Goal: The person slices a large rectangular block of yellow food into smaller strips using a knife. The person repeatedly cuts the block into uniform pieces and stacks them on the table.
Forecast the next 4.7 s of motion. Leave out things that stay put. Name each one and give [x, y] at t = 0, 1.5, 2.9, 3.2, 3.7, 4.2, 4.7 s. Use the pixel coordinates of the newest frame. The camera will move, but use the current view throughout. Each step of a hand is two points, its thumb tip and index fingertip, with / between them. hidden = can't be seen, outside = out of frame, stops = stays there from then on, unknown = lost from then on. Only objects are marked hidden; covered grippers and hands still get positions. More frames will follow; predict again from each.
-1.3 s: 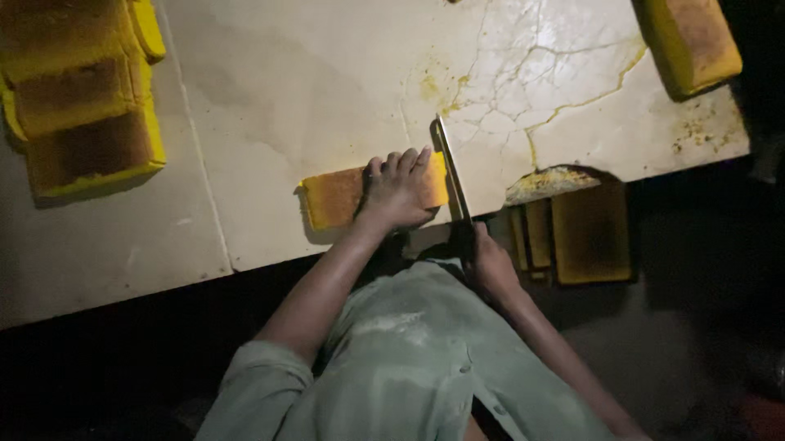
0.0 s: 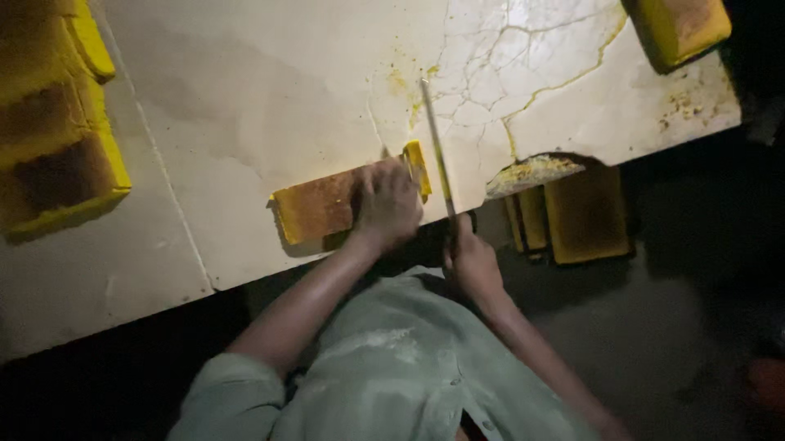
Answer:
long knife: [439, 159] [394, 128] [382, 129] [430, 226] [392, 182] [370, 136] [394, 172]
left hand: [422, 205]/[415, 176] [400, 186]/[386, 149] [382, 182]/[375, 149] [392, 184]/[374, 150] [386, 183]/[367, 146] [378, 182]/[368, 153] [379, 183]/[358, 148]
right hand: [450, 247]/[459, 227] [419, 213]/[428, 181] [410, 211]/[414, 180] [459, 301]/[464, 258] [419, 251]/[418, 208] [397, 224]/[403, 171] [429, 252]/[430, 216]

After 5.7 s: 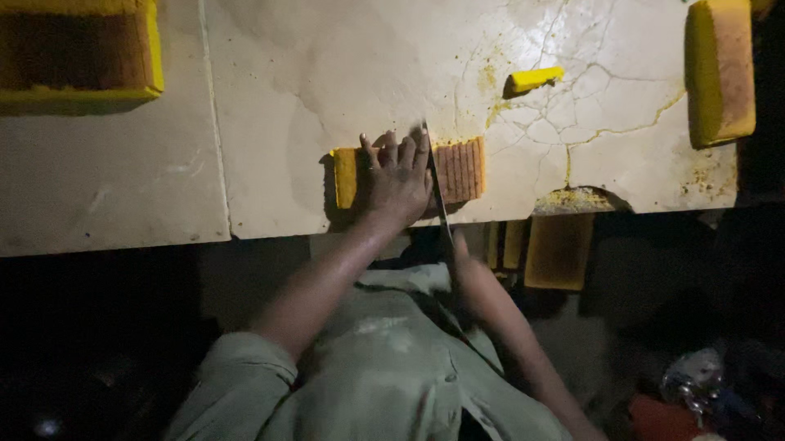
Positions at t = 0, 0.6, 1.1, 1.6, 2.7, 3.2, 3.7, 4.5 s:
long knife: [438, 194] [428, 159] [420, 124] [421, 173] [427, 219] [404, 136] [401, 141] [389, 126]
left hand: [427, 171]/[419, 130] [422, 171]/[414, 131] [405, 162]/[408, 125] [416, 169]/[408, 130] [407, 173]/[398, 134] [400, 168]/[393, 130] [396, 158]/[388, 116] [383, 163]/[384, 123]
right hand: [442, 254]/[456, 239] [441, 248]/[453, 197] [417, 216]/[438, 171] [429, 244]/[437, 216] [428, 291]/[446, 252] [403, 229]/[418, 196] [406, 204]/[413, 194] [396, 217]/[406, 182]

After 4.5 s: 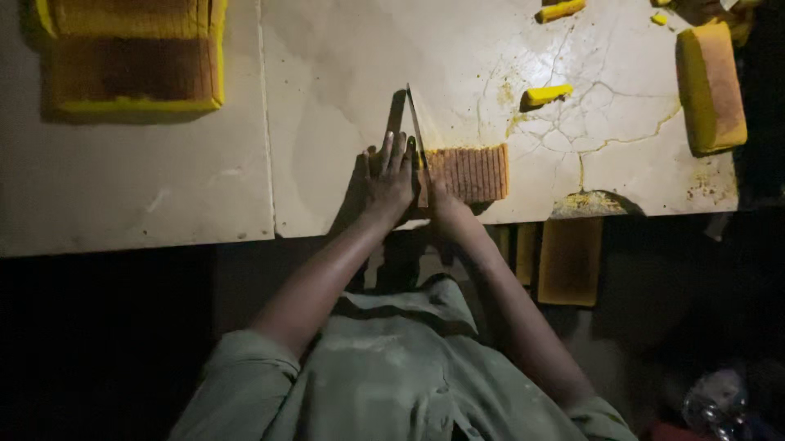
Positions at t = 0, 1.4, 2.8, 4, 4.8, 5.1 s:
long knife: [418, 138] [407, 134] [396, 133] [398, 165] [398, 217] [388, 185]
left hand: [409, 174]/[411, 138] [397, 173]/[399, 137] [391, 178]/[393, 142] [389, 183]/[381, 143] [380, 184]/[377, 149] [377, 182]/[364, 146]
right hand: [424, 221]/[433, 189] [414, 200]/[423, 203] [403, 215]/[415, 210] [402, 245]/[410, 218] [399, 286]/[405, 270] [387, 259]/[395, 245]

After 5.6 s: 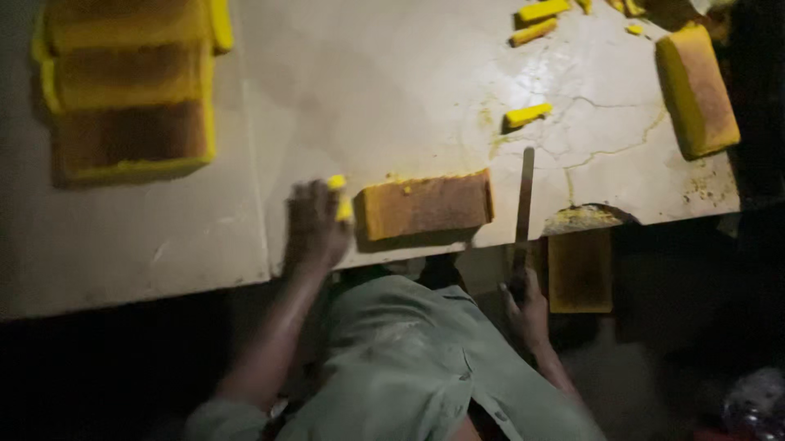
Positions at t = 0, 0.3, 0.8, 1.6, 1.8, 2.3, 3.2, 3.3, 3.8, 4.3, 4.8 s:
long knife: [524, 211] [509, 196] [462, 130] [192, 138] [276, 137] [474, 79] [599, 257] [616, 255] [706, 282] [675, 236] [649, 218]
yellow cake loaf with brown top: [428, 205] [428, 205] [430, 204] [153, 204] [145, 206] [153, 206] stops
yellow cake loaf with golden top: [699, 92] [699, 92] [699, 92] [699, 92] [699, 92] [699, 92] [699, 92] [699, 92] [685, 106] [624, 114] [425, 178]
yellow cake end slice: [340, 200] [269, 144] hidden hidden hidden hidden hidden hidden hidden hidden hidden
left hand: [345, 221]/[329, 184] [319, 128]/[284, 107] [404, 222]/[378, 183] [135, 245]/[76, 208] [135, 230]/[68, 213] [132, 237]/[72, 244] [560, 200]/[575, 174] [578, 168]/[591, 142] [729, 149]/[740, 138] [631, 135]/[646, 75] [434, 231]/[395, 215]
right hand: [504, 290]/[515, 270] [552, 237]/[540, 247] [492, 197]/[489, 185] [252, 204]/[246, 192] [315, 189]/[316, 165] [510, 138]/[509, 133] [612, 316]/[617, 309] [632, 312]/[640, 304] [703, 329]/[714, 334] [686, 295]/[687, 295] [647, 281]/[653, 269]

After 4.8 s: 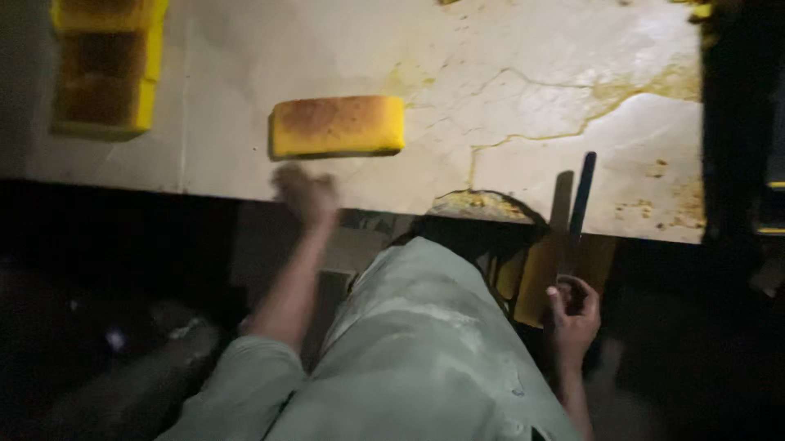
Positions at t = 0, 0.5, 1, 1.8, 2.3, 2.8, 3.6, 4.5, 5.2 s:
long knife: [579, 218] [463, 202] [401, 147] [409, 164] [410, 212] [380, 152] [394, 209] [387, 166] [386, 148]
yellow cake loaf with golden top: [337, 126] [346, 132] [323, 163] [315, 168] [316, 164] [324, 169] [330, 170] stops
left hand: [340, 181]/[300, 156] [398, 162]/[401, 92] [381, 171]/[379, 132] [378, 187]/[382, 150] [366, 168]/[369, 136] [374, 167]/[373, 135] [372, 171]/[371, 136] [371, 168]/[368, 132] [364, 166]/[361, 129]
right hand: [552, 287]/[570, 277] [449, 265]/[466, 252] [394, 218]/[410, 200] [394, 242]/[404, 232] [403, 287]/[415, 267] [373, 239]/[390, 210] [386, 280]/[403, 251] [386, 245]/[397, 219] [385, 227]/[397, 211]

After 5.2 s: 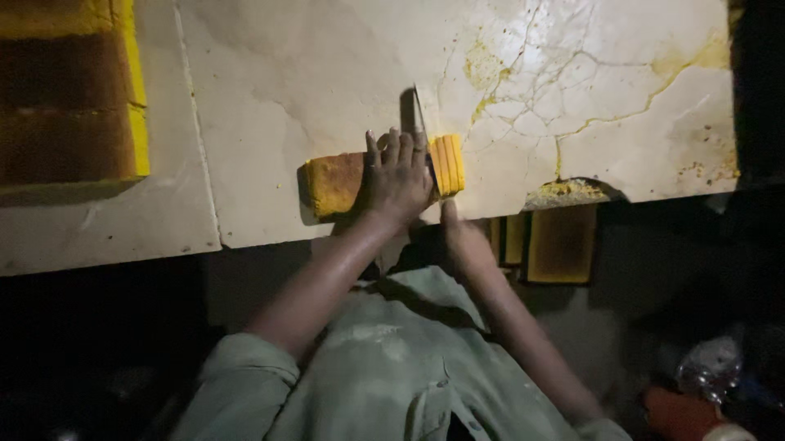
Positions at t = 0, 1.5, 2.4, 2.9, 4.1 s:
long knife: [427, 145] [406, 111] [430, 219] [405, 170] [382, 123]
left hand: [425, 170]/[416, 130] [399, 171]/[396, 143] [406, 175]/[394, 135] [399, 173]/[388, 132] [383, 166]/[378, 134]
right hand: [443, 229]/[449, 209] [420, 211]/[429, 182] [446, 276]/[447, 268] [411, 253]/[424, 220] [398, 216]/[414, 205]

